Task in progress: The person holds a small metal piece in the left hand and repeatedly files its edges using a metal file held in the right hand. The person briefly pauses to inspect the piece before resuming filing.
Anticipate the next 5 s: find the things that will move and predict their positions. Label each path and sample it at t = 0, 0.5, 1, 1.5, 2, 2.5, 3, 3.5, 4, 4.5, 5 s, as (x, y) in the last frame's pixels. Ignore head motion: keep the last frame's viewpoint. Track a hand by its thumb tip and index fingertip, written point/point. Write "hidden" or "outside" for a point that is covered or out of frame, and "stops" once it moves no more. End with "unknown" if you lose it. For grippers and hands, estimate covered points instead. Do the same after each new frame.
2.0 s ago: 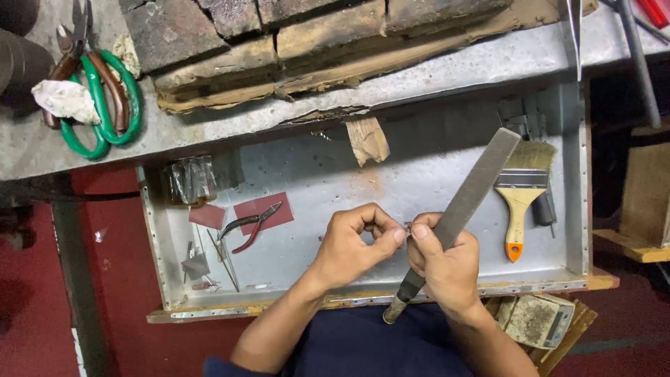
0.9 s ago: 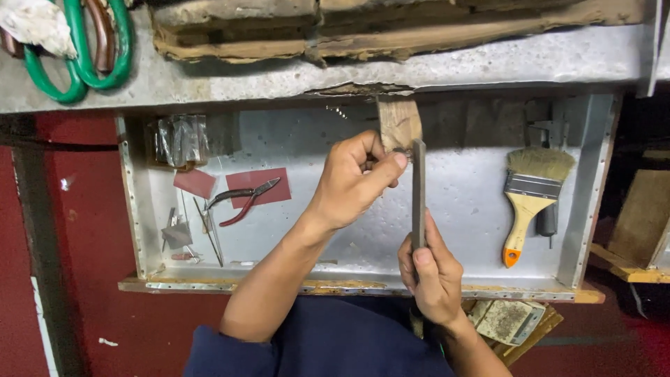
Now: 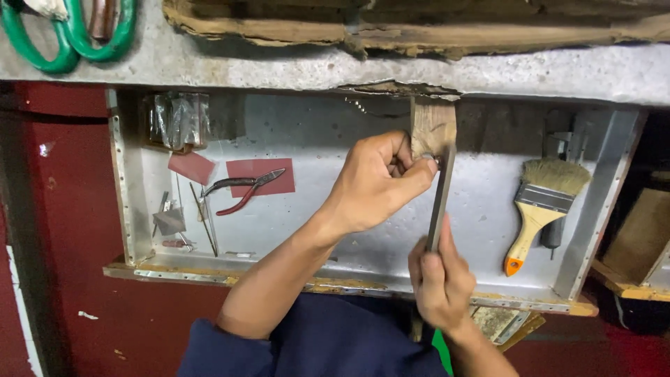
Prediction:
flat metal file: (433, 239) (439, 210) (434, 249) (456, 239) (436, 248) (434, 249) (439, 215) (437, 227) (435, 242) (439, 210) (436, 246)
left hand: (432, 164)/(400, 176) (427, 163)/(410, 174) (434, 160)/(402, 176) (436, 163)/(411, 179) (434, 163)/(408, 180) (434, 164)/(410, 178) (433, 162)/(399, 174) (433, 161)/(399, 174) (431, 164)/(401, 176) (430, 163)/(417, 177) (435, 162)/(404, 177)
right hand: (431, 256)/(448, 216) (439, 233)/(446, 191) (431, 267)/(447, 229) (459, 261)/(466, 211) (439, 266)/(444, 216) (439, 265)/(445, 221) (436, 237)/(453, 195) (436, 246)/(450, 203) (432, 258)/(448, 219) (439, 233)/(445, 191) (434, 262)/(449, 222)

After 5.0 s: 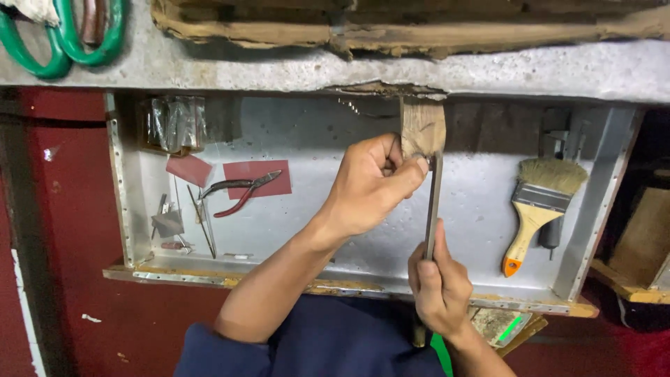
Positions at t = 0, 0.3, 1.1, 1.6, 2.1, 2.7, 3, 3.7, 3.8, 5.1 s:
flat metal file: (429, 247) (430, 235) (428, 249) (431, 207) (440, 214) (467, 253) (483, 276) (488, 281) (491, 280) (500, 263)
small metal piece: (424, 158) (424, 158) (425, 158) (425, 157) (423, 165) (413, 271) (419, 272) (424, 279) (424, 279) (426, 286)
left hand: (424, 164)/(393, 178) (423, 161)/(399, 177) (424, 162)/(395, 177) (425, 161)/(399, 179) (424, 170)/(406, 184) (408, 272)/(407, 283) (412, 262)/(406, 271) (433, 302)/(440, 283) (433, 304)/(437, 279) (442, 318)/(425, 287)
right hand: (427, 263)/(441, 223) (432, 253)/(431, 202) (428, 263)/(438, 218) (430, 228)/(446, 182) (440, 230)/(441, 187) (418, 274)/(418, 257) (426, 277)/(431, 271) (426, 276)/(433, 267) (426, 276)/(433, 268) (431, 277)/(429, 266)

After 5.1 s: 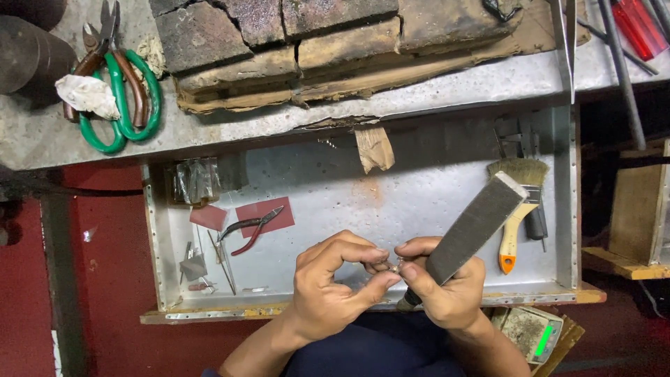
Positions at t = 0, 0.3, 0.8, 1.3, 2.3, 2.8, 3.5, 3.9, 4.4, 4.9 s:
flat metal file: (461, 242) (465, 242) (482, 235) (481, 236) (478, 264) (474, 262) (475, 263) (458, 273) (463, 247) (473, 249)
small metal piece: (396, 265) (396, 261) (412, 246) (410, 247) (404, 270) (403, 269) (402, 269) (397, 269) (403, 281) (398, 280)
left hand: (400, 278)/(381, 253) (398, 272)/(389, 245) (379, 235)/(384, 221) (391, 247)/(389, 231) (396, 276)/(392, 264) (395, 276)/(389, 265) (395, 275)/(387, 265) (391, 270)/(381, 267) (413, 294)/(395, 263) (406, 291)/(389, 267)
right hand: (406, 264)/(406, 256) (405, 265)/(408, 255) (414, 254)/(420, 244) (413, 255)/(421, 242) (408, 278)/(415, 267) (407, 278)/(414, 268) (408, 278)/(415, 267) (409, 285)/(413, 266) (415, 268)/(409, 272) (417, 279)/(407, 272)

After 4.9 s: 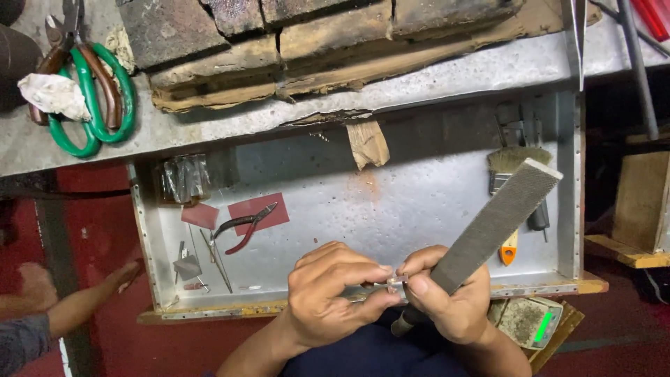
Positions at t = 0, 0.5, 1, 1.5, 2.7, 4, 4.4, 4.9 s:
flat metal file: (473, 247) (471, 250) (471, 250) (471, 250) (415, 234) (403, 241) (406, 239) (405, 228)
small metal piece: (394, 283) (392, 283) (392, 282) (393, 281) (373, 169) stops
left hand: (401, 297)/(383, 271) (399, 296)/(384, 271) (398, 295)/(383, 271) (397, 294)/(383, 271) (372, 174)/(367, 195) (374, 170)/(359, 189) stops
right hand: (414, 280)/(404, 271) (411, 279)/(405, 270) (411, 277)/(403, 270) (411, 277)/(403, 270) (415, 249)/(408, 205) (403, 258)/(408, 219) (407, 257)/(413, 218) (405, 243)/(413, 204)

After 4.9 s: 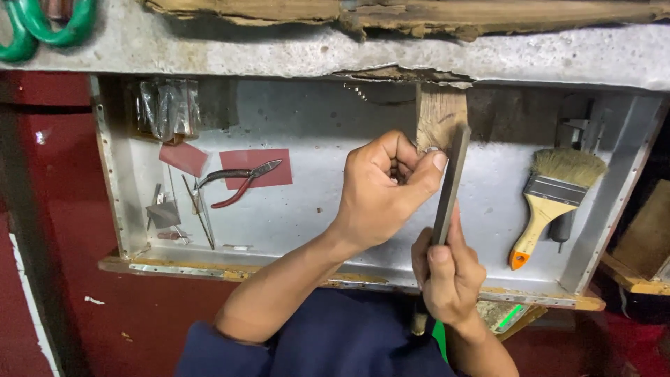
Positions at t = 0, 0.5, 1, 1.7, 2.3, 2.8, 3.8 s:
flat metal file: (441, 228) (442, 231) (440, 245) (440, 243) (499, 250) (511, 250) (453, 251)
small metal piece: (433, 151) (434, 150) (437, 151) (438, 149) (447, 243) (445, 253) (445, 164)
left hand: (440, 159)/(409, 180) (439, 159)/(409, 179) (439, 159)/(407, 181) (441, 156)/(408, 179) (443, 248)/(435, 261) (446, 277)/(435, 271) (448, 170)/(428, 181)
right hand: (438, 246)/(457, 202) (442, 253)/(457, 207) (439, 265)/(454, 221) (441, 264)/(454, 217) (445, 252)/(452, 239) (466, 259)/(455, 247) (450, 266)/(469, 216)

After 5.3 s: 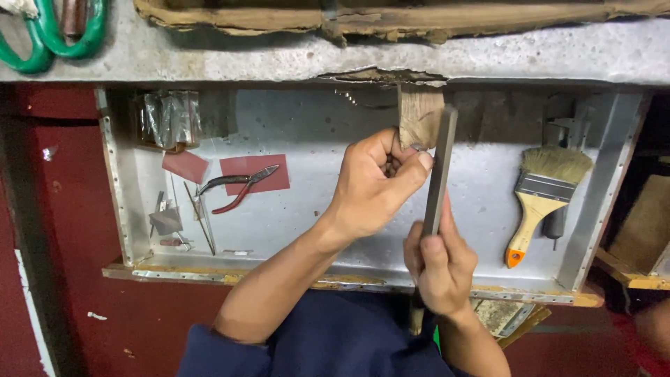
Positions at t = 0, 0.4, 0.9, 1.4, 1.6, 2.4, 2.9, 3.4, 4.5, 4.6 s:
flat metal file: (431, 220) (431, 226) (432, 245) (434, 216) (432, 248) (475, 218) (501, 249) (485, 265) (495, 289) (492, 293)
small metal piece: (422, 150) (421, 149) (426, 152) (425, 151) (427, 151) (431, 197) (438, 271) (434, 295) stops
left hand: (425, 158)/(404, 172) (425, 157)/(402, 171) (428, 160)/(401, 175) (428, 158)/(402, 173) (428, 159)/(400, 174) (430, 196)/(412, 215) (439, 285)/(420, 280) (439, 316)/(435, 293) (438, 309)/(437, 299) (446, 321)/(443, 289)
right hand: (430, 239)/(443, 186) (430, 241)/(444, 195) (430, 262)/(445, 217) (431, 235)/(449, 187) (430, 263)/(443, 218) (457, 234)/(456, 186) (450, 269)/(446, 272) (441, 297)/(434, 284) (437, 292)/(436, 284) (437, 290)/(438, 285)

